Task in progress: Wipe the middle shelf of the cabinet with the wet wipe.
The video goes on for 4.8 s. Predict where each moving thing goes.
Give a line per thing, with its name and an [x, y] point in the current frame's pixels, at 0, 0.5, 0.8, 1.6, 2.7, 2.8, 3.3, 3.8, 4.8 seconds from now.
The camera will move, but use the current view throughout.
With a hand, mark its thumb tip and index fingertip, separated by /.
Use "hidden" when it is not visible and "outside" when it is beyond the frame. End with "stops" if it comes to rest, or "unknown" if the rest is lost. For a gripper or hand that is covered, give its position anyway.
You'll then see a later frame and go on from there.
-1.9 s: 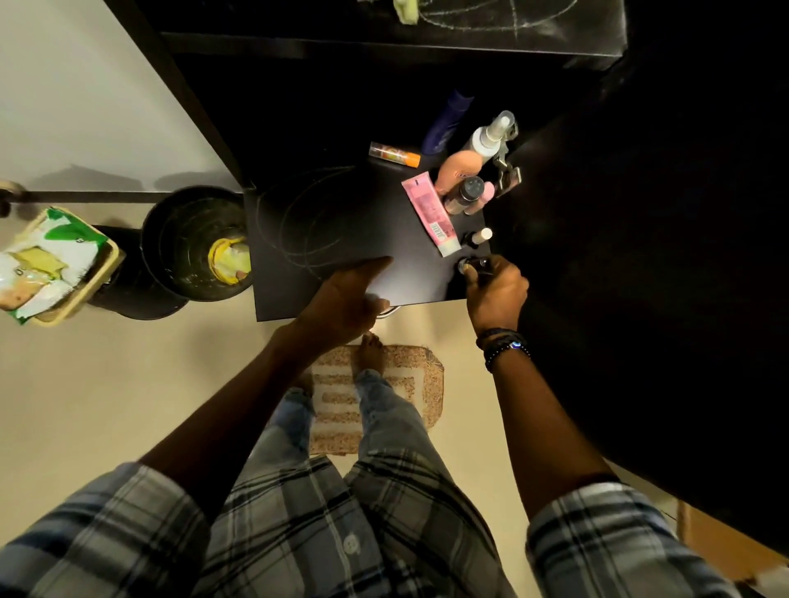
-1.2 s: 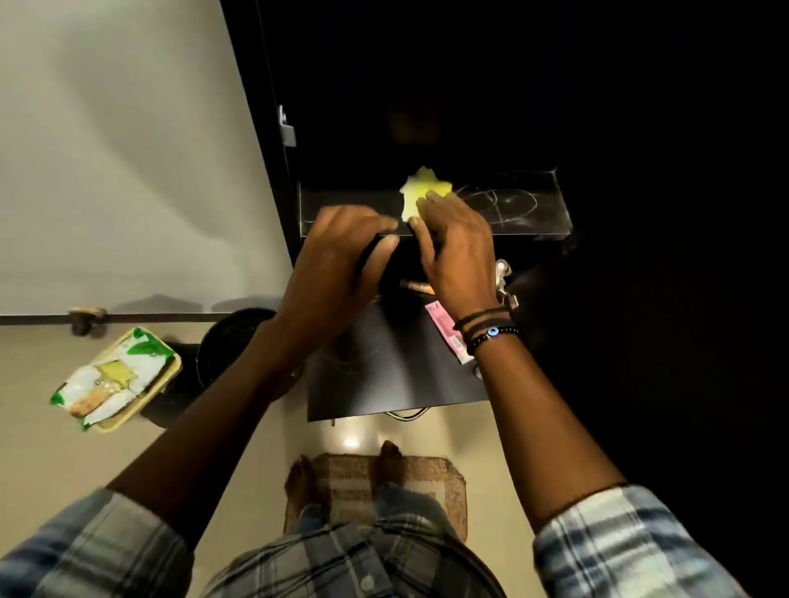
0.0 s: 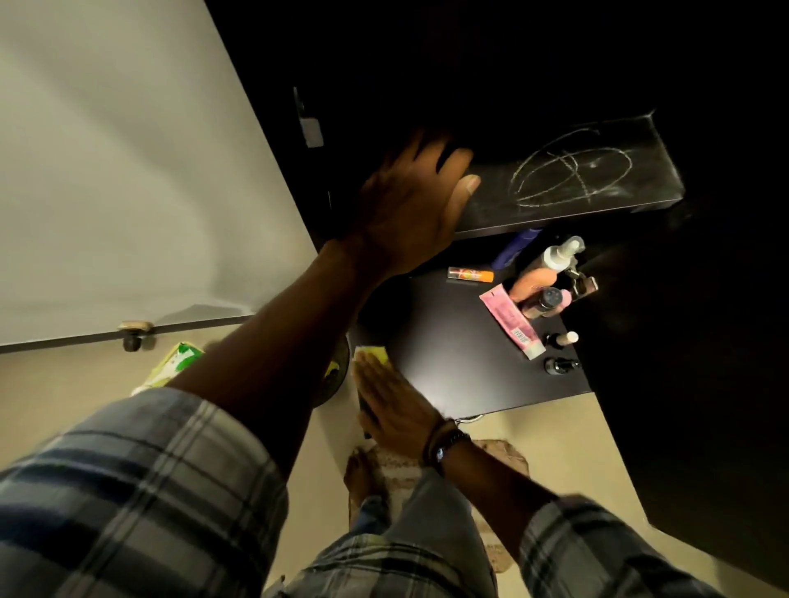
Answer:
yellow wet wipe: [371, 359] [406, 275] [399, 380] [371, 348] [459, 374] [478, 336] [415, 393] [372, 377] [485, 155]
right hand: [360, 405]/[359, 364] [374, 307]/[374, 278] [381, 427]/[389, 392] [372, 392]/[364, 364] [459, 411]/[451, 384] [476, 372]/[469, 348] [423, 423]/[409, 397] [372, 396]/[363, 383] [415, 224]/[437, 192]

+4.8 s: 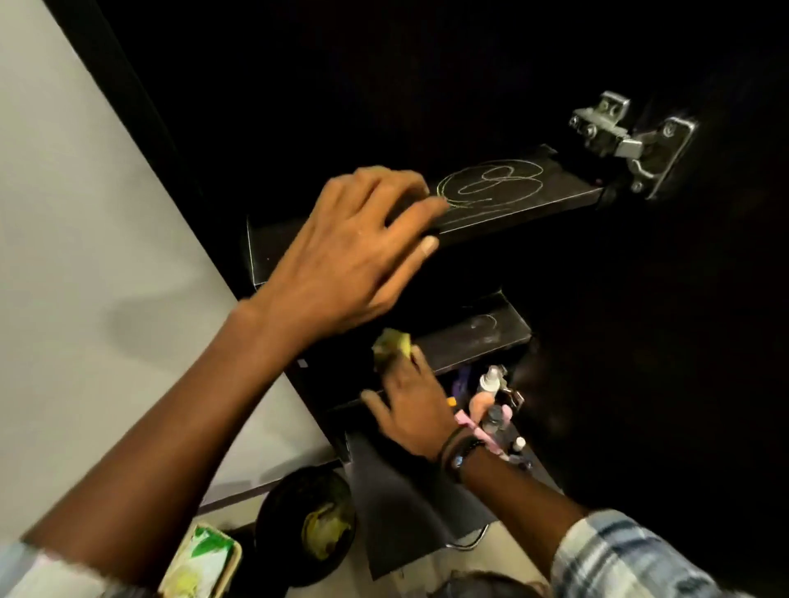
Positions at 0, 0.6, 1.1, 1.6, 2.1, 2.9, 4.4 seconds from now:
yellow wet wipe: [392, 346] [447, 314] [496, 308] [363, 380] [504, 325] [333, 408] [384, 195]
left hand: [430, 237]/[432, 197] [431, 212]/[434, 182] [426, 216]/[430, 193] [425, 216]/[428, 196] [427, 217]/[429, 198] [427, 216]/[427, 196] [249, 133]/[238, 74]
right hand: [368, 386]/[382, 361] [407, 356]/[431, 340] [439, 347]/[482, 319] [373, 420]/[354, 387] [515, 344]/[506, 336] [356, 404]/[341, 400] [383, 223]/[396, 238]

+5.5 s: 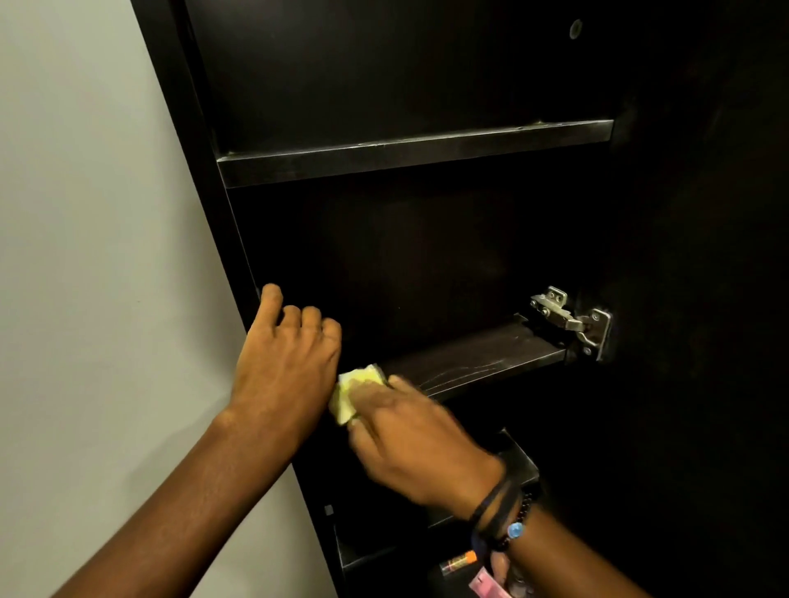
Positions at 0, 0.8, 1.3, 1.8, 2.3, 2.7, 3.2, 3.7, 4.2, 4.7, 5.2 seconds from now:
yellow wet wipe: [356, 391] [478, 356] [448, 374] [414, 395] [443, 374] [499, 323] [448, 288] [488, 113] [325, 124] [391, 121] [334, 137]
left hand: [328, 343]/[326, 312] [344, 350]/[357, 311] [350, 352]/[365, 302] [361, 351]/[377, 317] [375, 363]/[394, 329] [375, 373]/[389, 338] [395, 326]/[409, 282] [310, 183]/[337, 118] [230, 153]/[254, 112] [243, 170]/[274, 115] [260, 155]/[291, 85]
right hand: [358, 420]/[359, 418] [480, 379]/[478, 381] [322, 435]/[333, 437] [424, 398]/[409, 393] [451, 394]/[443, 379] [486, 333]/[500, 339] [465, 294]/[448, 287] [517, 100]/[490, 107] [346, 100]/[342, 136] [406, 98]/[400, 127] [339, 121]/[343, 143]

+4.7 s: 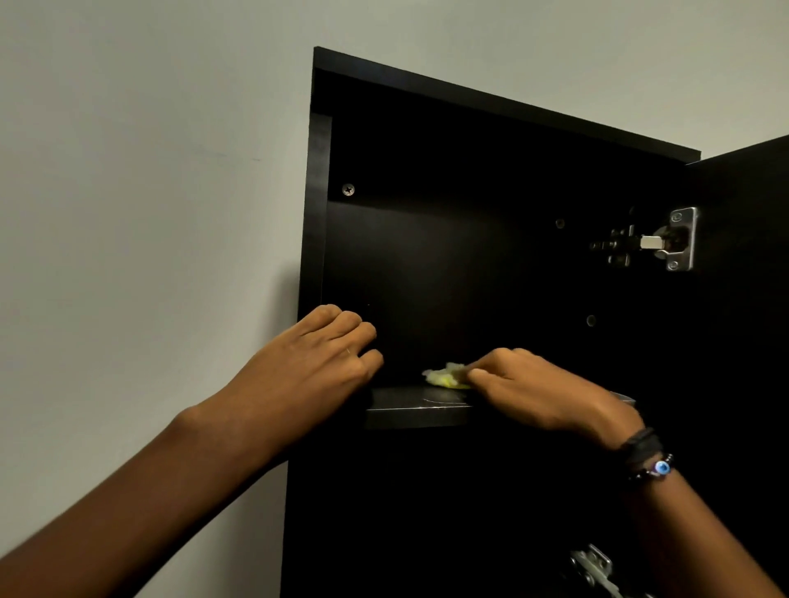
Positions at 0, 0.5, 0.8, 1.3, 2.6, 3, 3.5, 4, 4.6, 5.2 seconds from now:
yellow wet wipe: [448, 377] [413, 412] [535, 408] [526, 401] [355, 387] [394, 395] [550, 393] outside outside outside
left hand: [323, 404]/[361, 369] [341, 395]/[379, 351] [374, 392]/[406, 340] [455, 361]/[487, 328] [338, 335]/[360, 311] [349, 354]/[373, 321] [448, 405]/[468, 348] outside outside outside
right hand: [464, 366]/[454, 380] [422, 408]/[417, 412] [551, 415]/[530, 400] [550, 425]/[523, 406] [369, 386]/[377, 404] [393, 405]/[381, 404] [555, 411]/[536, 394] outside outside outside

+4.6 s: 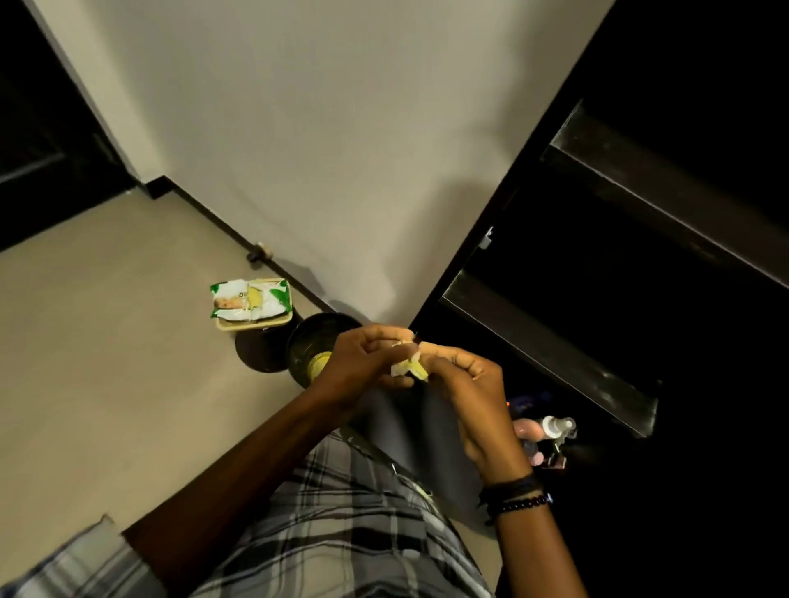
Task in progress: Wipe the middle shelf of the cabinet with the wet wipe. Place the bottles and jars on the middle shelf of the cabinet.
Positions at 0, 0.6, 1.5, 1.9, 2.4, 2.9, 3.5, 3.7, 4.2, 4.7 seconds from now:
yellow wet wipe: [411, 364] [337, 330] hidden hidden hidden hidden hidden hidden hidden hidden
blue lotion bottle: [526, 403] [526, 403] [526, 403] [526, 403] [526, 403] [526, 403] [528, 407] [526, 407] [506, 394] [479, 377]
white spray bottle: [554, 428] [554, 428] [554, 428] [554, 428] [554, 428] [551, 425] [548, 422] [548, 422] [564, 408] [513, 391]
left hand: [409, 350]/[410, 339] [301, 292]/[305, 285] [264, 316]/[273, 310] [349, 349]/[357, 345] [423, 399]/[436, 388] [527, 405]/[537, 386] [548, 407]/[538, 400] [546, 404]/[536, 394] [532, 379]/[512, 382] [502, 364]/[501, 340]
right hand: [426, 360]/[418, 349] [343, 327]/[344, 322] [338, 357]/[342, 346] [369, 388]/[369, 372] [533, 424]/[537, 413] [571, 436]/[566, 420] [562, 433]/[567, 420] [558, 436]/[566, 420] [580, 441]/[576, 421] [546, 392]/[551, 374]

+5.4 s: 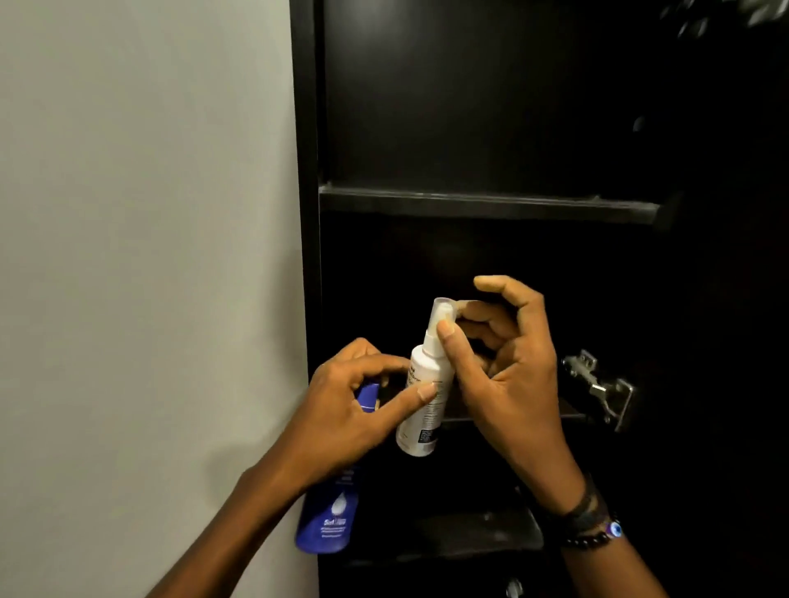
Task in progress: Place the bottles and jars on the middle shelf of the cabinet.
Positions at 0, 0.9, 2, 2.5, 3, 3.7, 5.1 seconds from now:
blue lotion bottle: [338, 483] [394, 121] [363, 74] [356, 81] [353, 77] hidden hidden
white spray bottle: [427, 392] [452, 106] [407, 129] [389, 123] [386, 101] hidden hidden
left hand: [430, 392]/[428, 363] outside [371, 134]/[361, 38] [380, 146]/[364, 67] [385, 206]/[378, 138] outside/[398, 554] outside
right hand: [443, 328]/[473, 281] [432, 151]/[444, 102] [398, 159]/[410, 119] [389, 159]/[396, 138] [411, 154]/[416, 140] outside/[454, 580] outside

